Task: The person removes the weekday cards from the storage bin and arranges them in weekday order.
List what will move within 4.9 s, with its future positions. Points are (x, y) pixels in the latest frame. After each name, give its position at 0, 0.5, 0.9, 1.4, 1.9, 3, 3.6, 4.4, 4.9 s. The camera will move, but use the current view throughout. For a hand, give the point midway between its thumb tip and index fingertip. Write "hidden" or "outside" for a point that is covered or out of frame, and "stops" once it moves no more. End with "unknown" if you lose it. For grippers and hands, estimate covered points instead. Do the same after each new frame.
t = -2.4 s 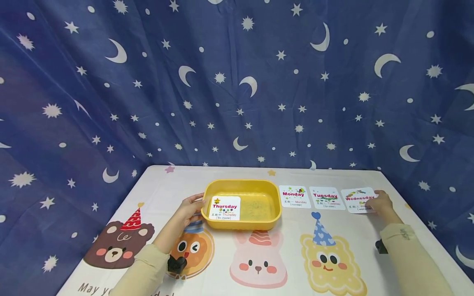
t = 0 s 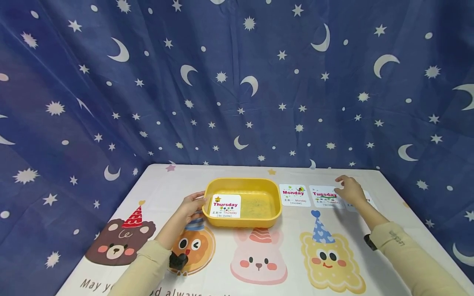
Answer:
right hand: (335, 185) (309, 187) (291, 191) (273, 194) (253, 202) (234, 203) (234, 205) (236, 196) (238, 192)

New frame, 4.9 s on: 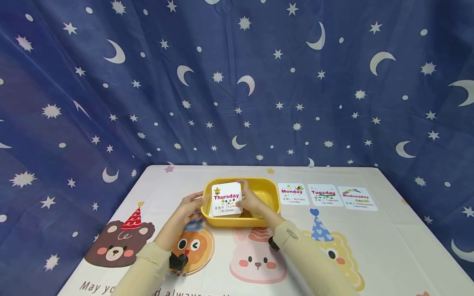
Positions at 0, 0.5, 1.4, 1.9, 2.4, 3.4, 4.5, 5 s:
Thursday card: (227, 199) (235, 197) (252, 204) (269, 213) (291, 217) (302, 220) (299, 223) (299, 224)
right hand: (236, 192) (244, 188) (263, 196) (278, 207) (300, 212) (312, 218) (310, 224) (312, 223)

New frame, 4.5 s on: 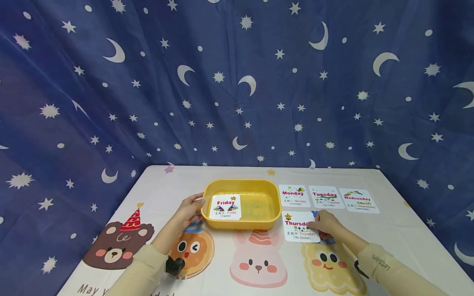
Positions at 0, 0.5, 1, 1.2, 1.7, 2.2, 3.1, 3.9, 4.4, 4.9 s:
right hand: (312, 226) (313, 225) (301, 213) (290, 208) (262, 200) (242, 200) unknown

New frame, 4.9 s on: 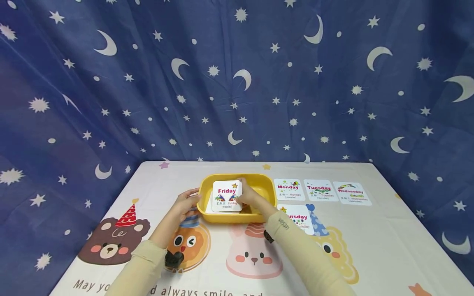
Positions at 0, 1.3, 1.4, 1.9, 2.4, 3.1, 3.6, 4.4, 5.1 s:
Friday card: hidden (243, 194) (247, 193) (260, 198) (281, 207) (310, 213) (329, 216) (329, 219) (328, 220)

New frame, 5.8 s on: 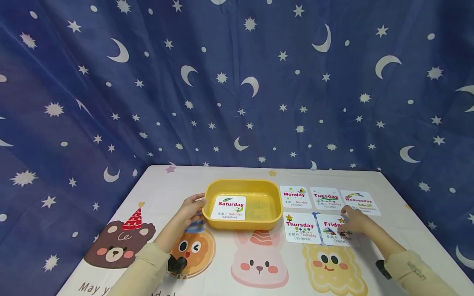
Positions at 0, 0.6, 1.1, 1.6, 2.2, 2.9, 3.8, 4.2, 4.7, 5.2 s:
right hand: (339, 221) (316, 205) (287, 191) (263, 190) (247, 194) (239, 196) (246, 199) (238, 200) (232, 201) (236, 194)

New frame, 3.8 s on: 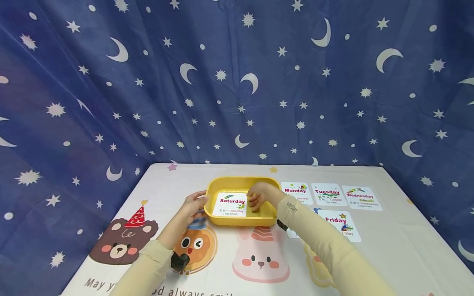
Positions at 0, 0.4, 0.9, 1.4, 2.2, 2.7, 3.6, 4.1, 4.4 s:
Saturday card: (231, 205) (226, 205) (226, 202) (230, 197) (248, 190) (267, 193) (321, 208) (349, 218) (360, 220)
right hand: (247, 196) (239, 197) (233, 198) (237, 191) (255, 183) (277, 181) (330, 197) (358, 206) (369, 209)

